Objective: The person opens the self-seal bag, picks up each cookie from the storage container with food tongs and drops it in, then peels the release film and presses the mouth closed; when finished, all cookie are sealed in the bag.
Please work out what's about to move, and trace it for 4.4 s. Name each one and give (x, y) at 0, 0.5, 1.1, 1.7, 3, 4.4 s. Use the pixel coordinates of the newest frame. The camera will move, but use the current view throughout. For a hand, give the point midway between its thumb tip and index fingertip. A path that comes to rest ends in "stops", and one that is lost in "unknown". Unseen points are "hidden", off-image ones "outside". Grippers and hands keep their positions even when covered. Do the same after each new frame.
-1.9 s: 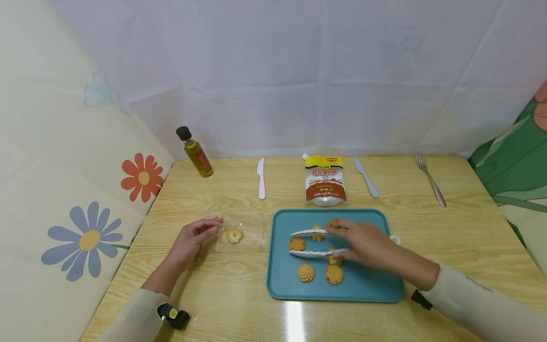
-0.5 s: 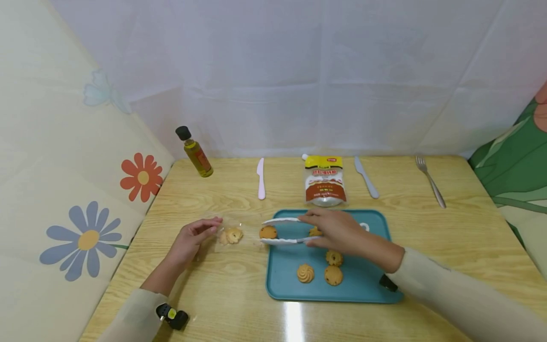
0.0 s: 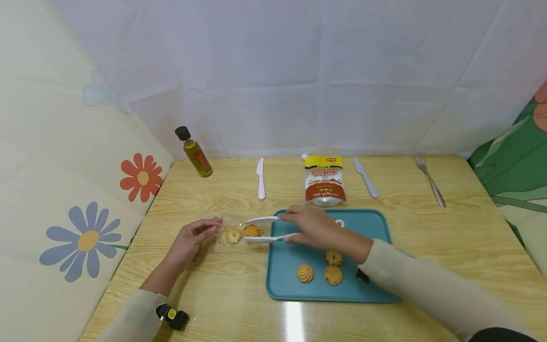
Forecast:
white food tongs: (282, 228) (271, 230) (267, 231) (274, 230) (308, 242) (337, 271)
brown chocolate chip cookie: (251, 231) (241, 232) stops
right hand: (263, 228) (254, 228) (250, 229) (258, 228) (290, 242) (318, 268)

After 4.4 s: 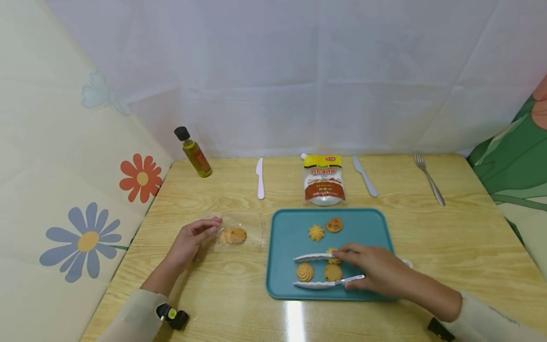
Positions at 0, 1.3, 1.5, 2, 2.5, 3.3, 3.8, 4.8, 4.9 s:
white food tongs: (337, 270) (337, 268) (337, 265) (330, 252) (313, 240) (285, 228) (271, 227) (264, 228) (264, 228)
round swirl cookie: (305, 273) (304, 270) (304, 267) (299, 254) (283, 242) (257, 230) (243, 229) (237, 229) (237, 229)
right hand: (318, 267) (319, 266) (318, 263) (313, 251) (296, 240) (267, 228) (253, 227) (246, 226) (247, 227)

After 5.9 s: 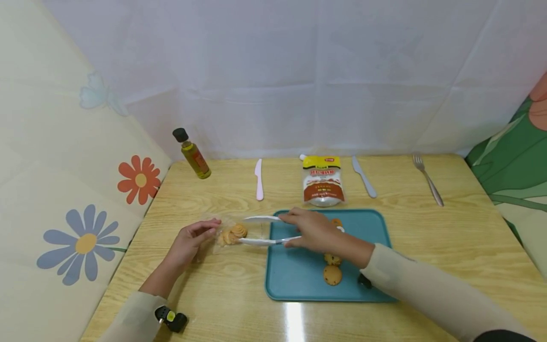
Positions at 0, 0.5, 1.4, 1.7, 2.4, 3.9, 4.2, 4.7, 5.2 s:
white food tongs: (279, 230) (292, 233) (330, 236) (345, 233) (366, 232) (364, 230) (360, 228) (346, 227) (323, 226)
pretzel-shaped cookie: (336, 223) (336, 223) (336, 223) (336, 223) (336, 223) (331, 223) (327, 222) (312, 222) (290, 224)
right hand: (264, 229) (276, 233) (313, 236) (328, 231) (349, 232) (347, 229) (343, 228) (329, 227) (307, 226)

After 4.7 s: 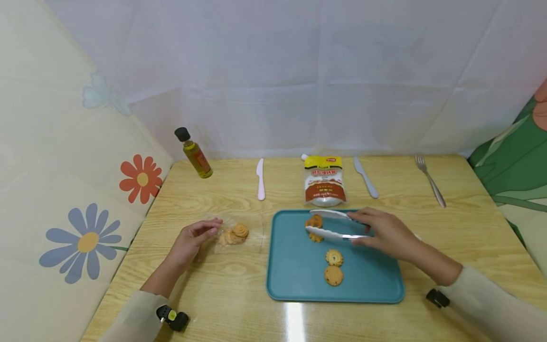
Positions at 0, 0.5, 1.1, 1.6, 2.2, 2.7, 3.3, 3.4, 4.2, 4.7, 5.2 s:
white food tongs: (348, 227) (324, 226) (296, 229) (279, 229) (266, 228) (262, 229) (274, 230) (276, 231) (303, 235) (324, 237) (340, 235)
pretzel-shaped cookie: (314, 222) (292, 224) (263, 230) (248, 229) (236, 229) (232, 229) stops
right hand: (331, 227) (308, 226) (278, 228) (262, 227) (249, 226) (246, 227) (258, 229) (261, 229) (287, 235) (306, 237) (323, 235)

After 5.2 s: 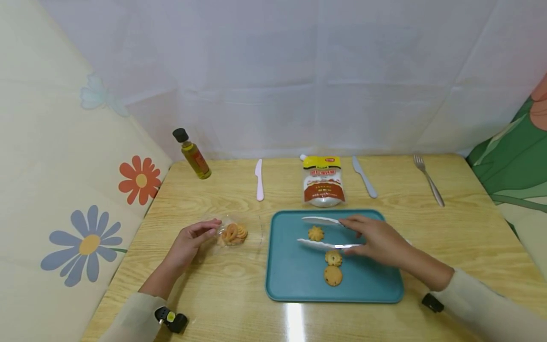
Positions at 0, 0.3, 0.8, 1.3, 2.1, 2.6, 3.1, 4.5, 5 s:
white food tongs: (339, 235) (346, 236) (347, 236) (348, 236) (339, 231) (318, 228) (295, 228) (263, 224) (259, 226)
star-shaped cookie: (315, 234) (315, 234) (315, 234) (316, 233) (307, 230) (286, 229) (262, 230) (233, 229) (231, 229)
right hand: (322, 235) (328, 235) (330, 235) (330, 235) (322, 231) (302, 229) (277, 228) (247, 223) (244, 224)

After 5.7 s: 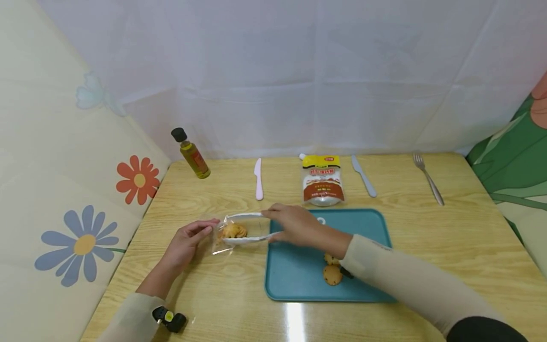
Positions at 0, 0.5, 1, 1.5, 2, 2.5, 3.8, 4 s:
white food tongs: (263, 227) (276, 228) (294, 229) (313, 234) (334, 243) (358, 251) (370, 257) (370, 255)
right hand: (247, 226) (260, 227) (276, 229) (297, 235) (318, 244) (342, 250) (353, 256) (353, 255)

